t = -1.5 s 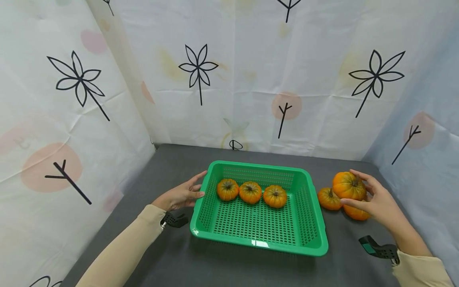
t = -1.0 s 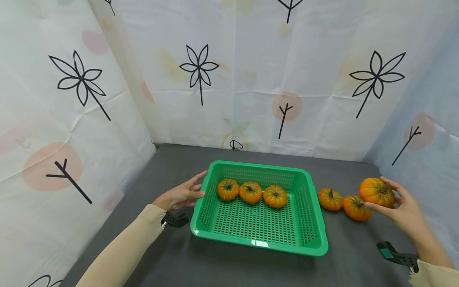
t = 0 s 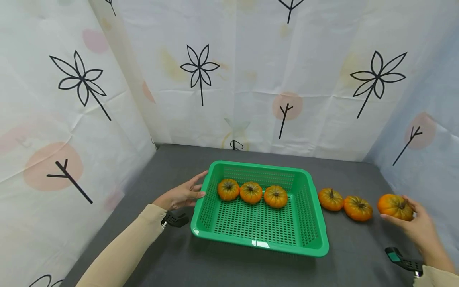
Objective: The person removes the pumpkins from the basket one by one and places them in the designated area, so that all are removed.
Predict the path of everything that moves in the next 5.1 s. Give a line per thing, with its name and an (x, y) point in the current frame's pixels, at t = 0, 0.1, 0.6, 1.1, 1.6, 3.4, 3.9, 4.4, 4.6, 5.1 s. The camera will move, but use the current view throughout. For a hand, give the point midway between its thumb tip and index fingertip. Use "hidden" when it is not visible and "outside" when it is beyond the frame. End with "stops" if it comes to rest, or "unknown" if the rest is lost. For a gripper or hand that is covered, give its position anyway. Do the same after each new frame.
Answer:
small orange pumpkin: (395, 208) (396, 210) (391, 216) (388, 217) stops
right hand: (396, 203) (397, 205) (391, 212) (387, 215) (387, 214) (400, 208) (400, 191) (377, 176) (362, 171) (324, 169)

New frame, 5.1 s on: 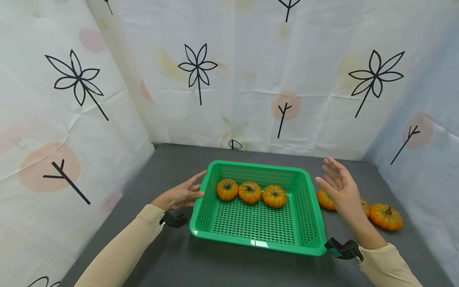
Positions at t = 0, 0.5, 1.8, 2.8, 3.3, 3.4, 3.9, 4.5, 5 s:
small orange pumpkin: (274, 196) (274, 196) (274, 196) (274, 197) (275, 195) (275, 194) (274, 191) (290, 184) (316, 181)
right hand: (323, 169) (293, 172) (273, 191) (273, 197) (273, 194) (273, 193) (272, 190) (287, 182) (315, 178)

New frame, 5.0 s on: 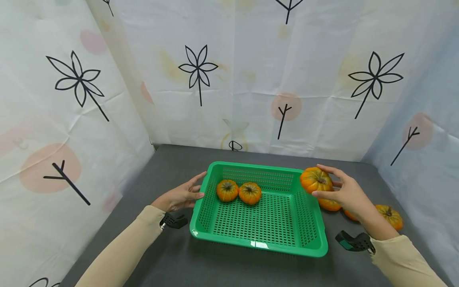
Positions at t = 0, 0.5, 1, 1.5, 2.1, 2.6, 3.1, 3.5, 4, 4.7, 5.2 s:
small orange pumpkin: (316, 182) (334, 191) (343, 204) (340, 217) (336, 224) stops
right hand: (315, 179) (334, 187) (341, 202) (337, 215) (333, 222) (333, 222) (333, 222) (333, 222) (333, 221) (337, 220) (344, 206)

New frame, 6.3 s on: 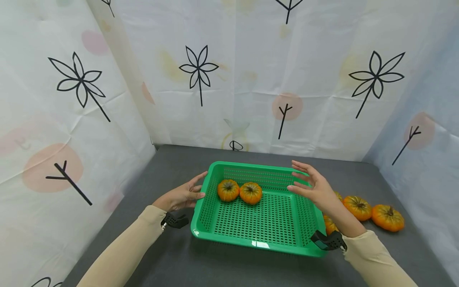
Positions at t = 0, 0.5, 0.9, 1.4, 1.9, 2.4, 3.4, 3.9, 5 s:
small orange pumpkin: (250, 193) (250, 193) (250, 193) (250, 193) (250, 193) (250, 194) (250, 192) (257, 183) (294, 172)
right hand: (290, 175) (262, 183) (253, 189) (249, 189) (247, 191) (247, 194) (248, 189) (256, 181) (295, 170)

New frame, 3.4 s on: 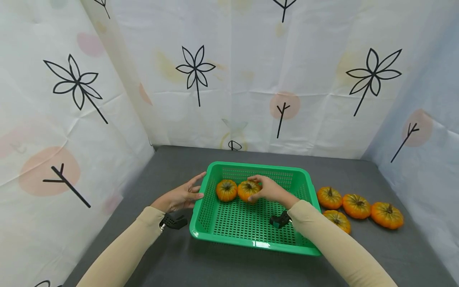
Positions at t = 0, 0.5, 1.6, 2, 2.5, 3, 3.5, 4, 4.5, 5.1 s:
small orange pumpkin: (249, 191) (256, 182) (292, 171) (304, 174) (322, 179) (341, 185) (352, 195) (357, 208) (363, 219) (370, 228)
right hand: (247, 189) (254, 180) (293, 169) (305, 172) (324, 176) (344, 182) (355, 193) (361, 204) (366, 213) (372, 223)

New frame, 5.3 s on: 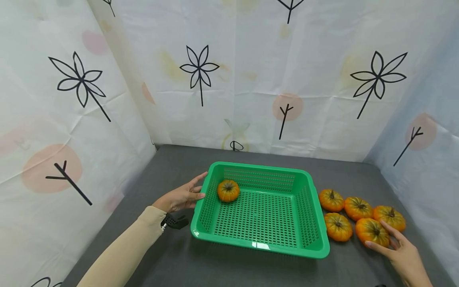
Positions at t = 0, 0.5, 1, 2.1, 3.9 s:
right hand: (374, 229) (370, 231) (369, 231) (368, 229) (381, 214)

